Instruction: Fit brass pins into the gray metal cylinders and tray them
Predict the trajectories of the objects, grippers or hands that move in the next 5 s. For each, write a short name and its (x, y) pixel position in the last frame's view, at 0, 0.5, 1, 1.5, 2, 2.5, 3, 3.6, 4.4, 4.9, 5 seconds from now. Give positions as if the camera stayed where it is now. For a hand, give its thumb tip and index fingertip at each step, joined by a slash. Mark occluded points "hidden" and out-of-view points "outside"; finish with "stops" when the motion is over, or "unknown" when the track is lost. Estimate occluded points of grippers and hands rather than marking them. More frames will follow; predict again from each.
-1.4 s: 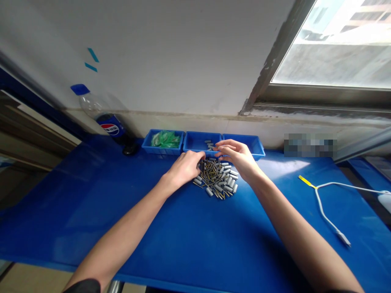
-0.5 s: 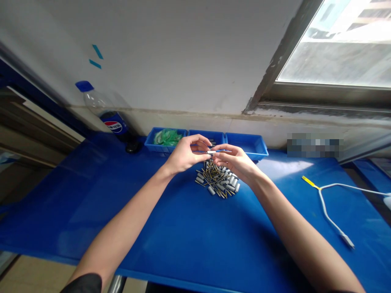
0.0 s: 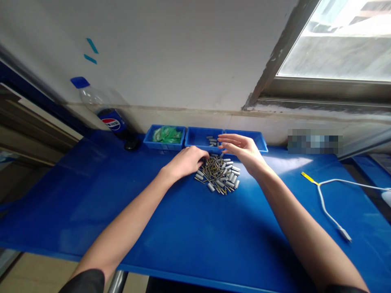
left hand: (201, 162)/(209, 160) (200, 159)/(204, 162) (206, 152)/(207, 153) (206, 156)/(209, 154) (193, 162)/(200, 164) (200, 163)/(204, 163) (211, 161)/(211, 154) (213, 166)/(216, 153) (198, 166)/(201, 167) (200, 160)/(199, 162) (206, 157)/(204, 159)
right hand: (221, 145)/(219, 138) (223, 144)/(220, 142) (219, 153)/(215, 150) (220, 147)/(217, 148) (233, 141)/(230, 139) (230, 146)/(226, 146) (221, 161)/(216, 158) (220, 162)/(215, 160) (229, 148)/(226, 144) (227, 154)/(223, 150) (226, 156)/(221, 152)

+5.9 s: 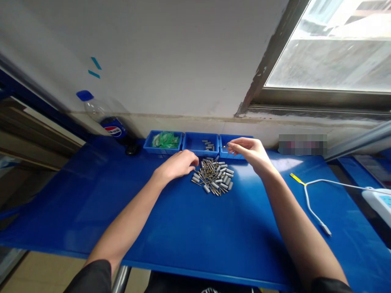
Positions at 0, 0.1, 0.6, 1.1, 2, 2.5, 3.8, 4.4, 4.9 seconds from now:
brass pin: hidden hidden (208, 158) (214, 156) (229, 145) hidden hidden hidden hidden
left hand: (194, 168)/(198, 168) (191, 170)/(195, 171) (205, 159)/(203, 160) (212, 157)/(210, 157) (199, 164)/(204, 167) (199, 167)/(201, 168) (207, 164)/(206, 161) (204, 163)/(204, 160) (201, 162)/(206, 160)
right hand: (228, 145)/(228, 146) (231, 144)/(230, 143) (223, 154)/(220, 152) (219, 156)/(217, 154) (233, 145)/(232, 143) (228, 149)/(225, 147) (211, 159)/(211, 157) (211, 160)/(209, 158) (212, 163)/(209, 161)

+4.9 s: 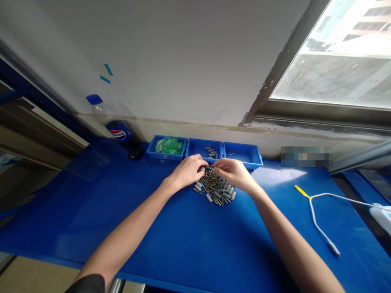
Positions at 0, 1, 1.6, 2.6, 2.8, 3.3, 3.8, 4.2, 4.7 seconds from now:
left hand: (204, 169)/(209, 167) (198, 171)/(204, 172) (209, 166)/(208, 161) (200, 173)/(205, 175) (203, 173)/(207, 173) (205, 164)/(205, 165) (209, 169)/(211, 166) (202, 177)/(208, 178) (206, 169)/(209, 167)
right hand: (215, 171)/(213, 168) (222, 158)/(221, 153) (215, 169)/(212, 163) (231, 153)/(230, 150) (227, 157)/(225, 154) (220, 165)/(217, 161) (222, 163)/(220, 161) (236, 153)/(234, 148) (223, 163)/(220, 160)

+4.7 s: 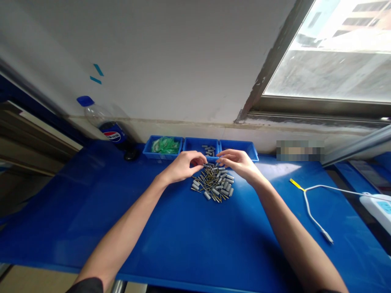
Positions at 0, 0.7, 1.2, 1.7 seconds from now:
brass pin: (206, 166) (221, 159) hidden hidden
left hand: (203, 167)/(206, 165) (203, 170)/(206, 171) (199, 173)/(200, 175) (202, 166)/(202, 168)
right hand: (219, 161)/(216, 158) (221, 155)/(220, 157) (225, 154)/(223, 151) (216, 166)/(213, 162)

